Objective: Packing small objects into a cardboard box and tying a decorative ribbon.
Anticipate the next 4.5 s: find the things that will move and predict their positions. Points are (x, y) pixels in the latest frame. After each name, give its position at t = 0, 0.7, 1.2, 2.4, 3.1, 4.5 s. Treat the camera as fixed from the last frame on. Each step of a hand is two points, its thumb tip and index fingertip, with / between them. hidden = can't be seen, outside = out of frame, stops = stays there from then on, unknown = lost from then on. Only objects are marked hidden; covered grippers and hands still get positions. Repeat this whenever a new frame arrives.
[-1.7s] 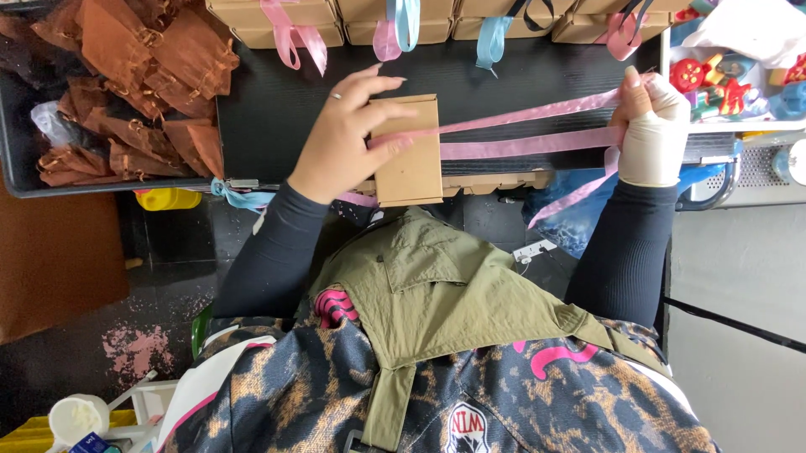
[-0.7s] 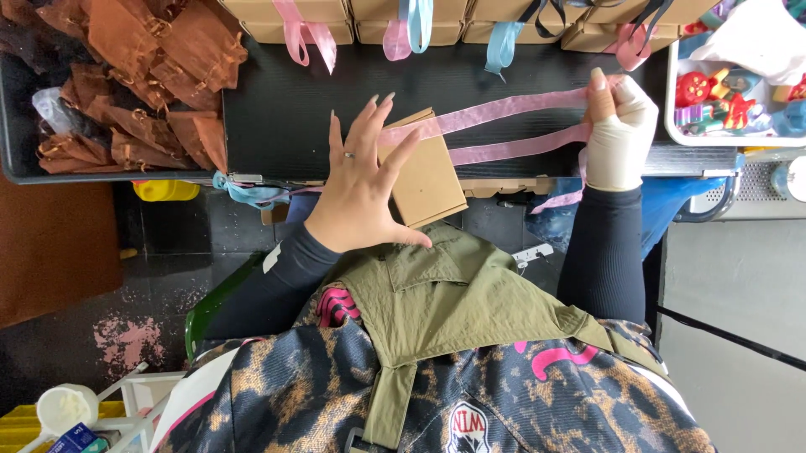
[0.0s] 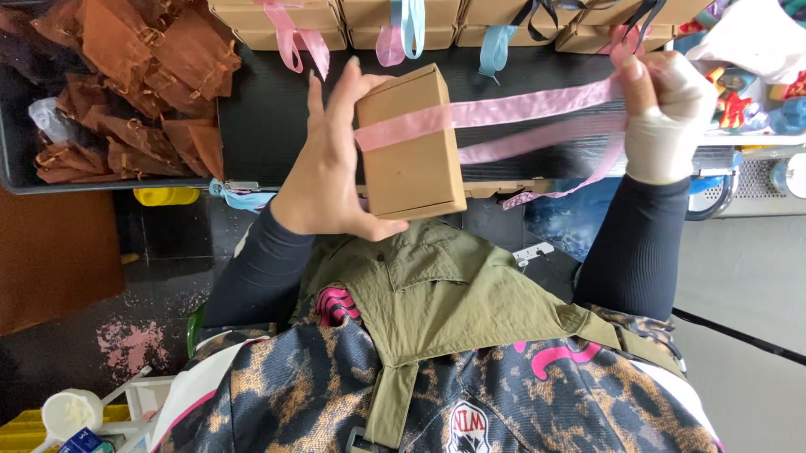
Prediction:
small brown cardboard box: (409, 145) (412, 140) (422, 147) (458, 208) (412, 155) (420, 157)
pink sheer ribbon: (485, 112) (482, 120) (438, 133) (475, 180) (449, 133) (483, 148)
left hand: (407, 225)/(354, 69) (409, 209)/(387, 82) (420, 210)/(394, 82) (404, 283)/(476, 148) (400, 219)/(421, 108) (437, 208)/(472, 122)
right hand: (634, 69)/(625, 84) (599, 74)/(602, 70) (441, 153)/(457, 99) (486, 167)/(428, 116) (485, 161)/(476, 170) (603, 174)/(593, 158)

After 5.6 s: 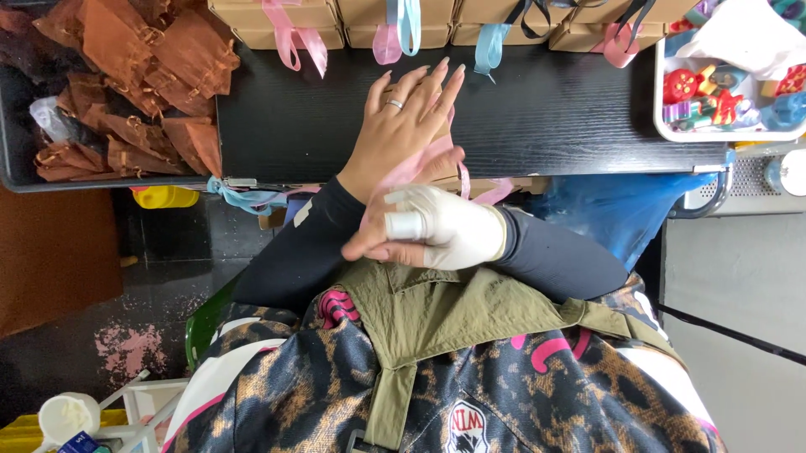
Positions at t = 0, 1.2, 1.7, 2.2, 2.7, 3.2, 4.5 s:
small brown cardboard box: (422, 151) (447, 150) (454, 148) (462, 153) (461, 164) (491, 162) (608, 150)
pink sheer ribbon: (422, 161) (441, 144) (442, 145) (444, 149) (447, 157) (476, 161) (561, 157)
left hand: (455, 133)/(456, 74) (434, 127)/(432, 65) (420, 133)/(419, 77) (415, 127)/(425, 79) (420, 129)/(432, 86) (416, 134)/(426, 98) (472, 195)/(489, 188)
right hand: (376, 262)/(352, 254) (475, 125)/(484, 114) (479, 146)/(488, 158) (494, 152)/(500, 161) (483, 182)/(482, 207) (527, 185)/(539, 209) (567, 151)/(548, 171)

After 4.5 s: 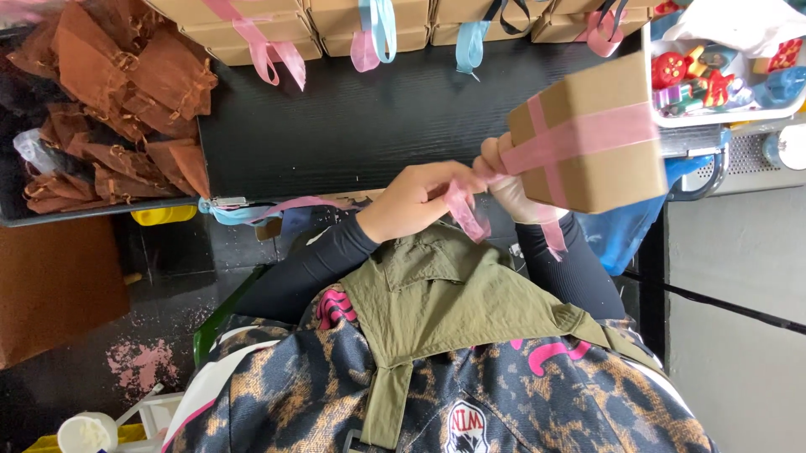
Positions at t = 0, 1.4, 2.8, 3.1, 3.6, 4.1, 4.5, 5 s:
small brown cardboard box: (589, 138) (446, 137) (452, 140) (448, 138) (445, 132) (445, 133) (448, 130) (458, 136)
pink sheer ribbon: (544, 148) (437, 120) (445, 116) (435, 111) (428, 112) (429, 115) (430, 114) (441, 116)
left hand: (458, 192)/(475, 185) (429, 143)/(378, 79) (437, 114)/(455, 80) (432, 99)/(419, 96) (386, 98)/(367, 98) (413, 100)/(395, 98) (429, 124)/(417, 119) (440, 130)/(425, 129)
right hand: (548, 143)/(532, 163) (482, 107)/(498, 124) (482, 100)/(487, 124) (480, 101)/(490, 125) (484, 99)/(482, 123) (485, 98)/(483, 126) (475, 93)/(481, 121) (476, 70)/(478, 77)

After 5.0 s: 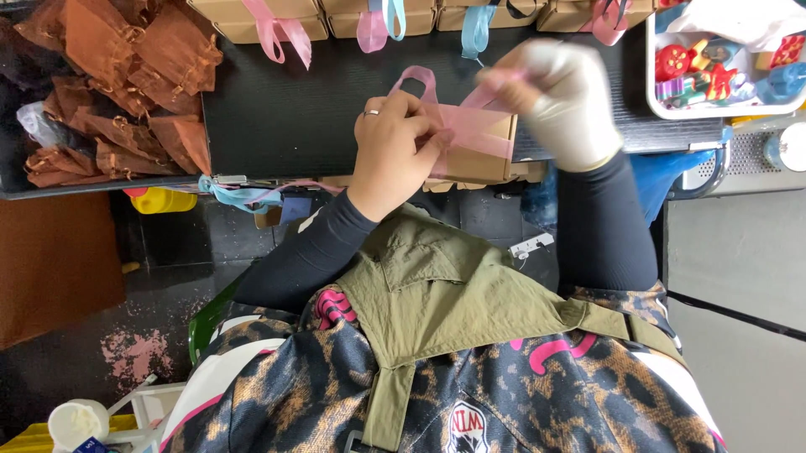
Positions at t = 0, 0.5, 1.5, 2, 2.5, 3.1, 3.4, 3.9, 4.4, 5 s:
small brown cardboard box: (466, 143) (470, 148) (459, 137) (457, 134) (423, 134) (430, 144) (436, 147) (432, 146) (436, 145) (440, 147)
pink sheer ribbon: (451, 123) (452, 133) (440, 125) (437, 128) (424, 117) (430, 129) (435, 130) (426, 131) (438, 122) (442, 125)
left hand: (448, 137)/(433, 135) (452, 137)/(444, 137) (438, 126)/(428, 126) (461, 152)/(429, 123) (416, 129)/(382, 83) (386, 139)/(367, 147) (380, 142)/(361, 148) (386, 179)/(399, 162) (438, 133)/(457, 102) (432, 126)/(434, 80)
right hand: (489, 80)/(491, 87) (469, 168)/(476, 149) (474, 203)/(477, 194) (507, 154)/(508, 145) (482, 138)/(494, 133) (464, 120)/(464, 97) (486, 130)/(456, 119) (470, 137)/(435, 134) (482, 136)/(449, 131) (489, 119)/(505, 138)

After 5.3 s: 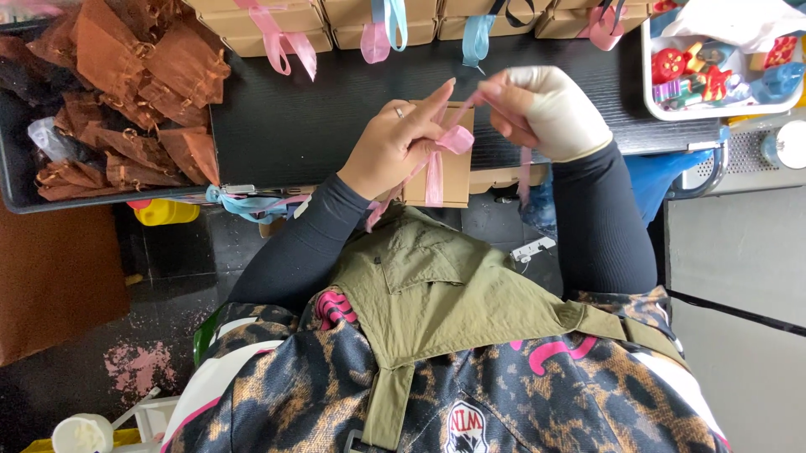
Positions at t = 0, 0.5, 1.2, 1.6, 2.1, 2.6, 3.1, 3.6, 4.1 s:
small brown cardboard box: (438, 156) (437, 149) (439, 159) (438, 150) (438, 140) (438, 139) (442, 143) (435, 139) (437, 111)
pink sheer ribbon: (450, 137) (436, 133) (441, 132) (439, 135) (431, 129) (429, 130) (436, 133) (422, 137) (434, 117)
left hand: (440, 140)/(445, 82) (427, 125)/(437, 115) (446, 136)/(443, 92) (431, 140)/(422, 94) (385, 135)/(372, 115) (391, 144)/(375, 113) (390, 146)/(375, 115) (388, 150)/(381, 116) (337, 124)/(335, 112)
right hand: (489, 85)/(477, 105) (439, 170)/(455, 168) (447, 144)/(460, 98) (470, 116)/(479, 131) (490, 103)/(492, 124) (455, 139)/(467, 90) (498, 113)/(491, 112) (425, 197)/(443, 115) (448, 163)/(429, 71)

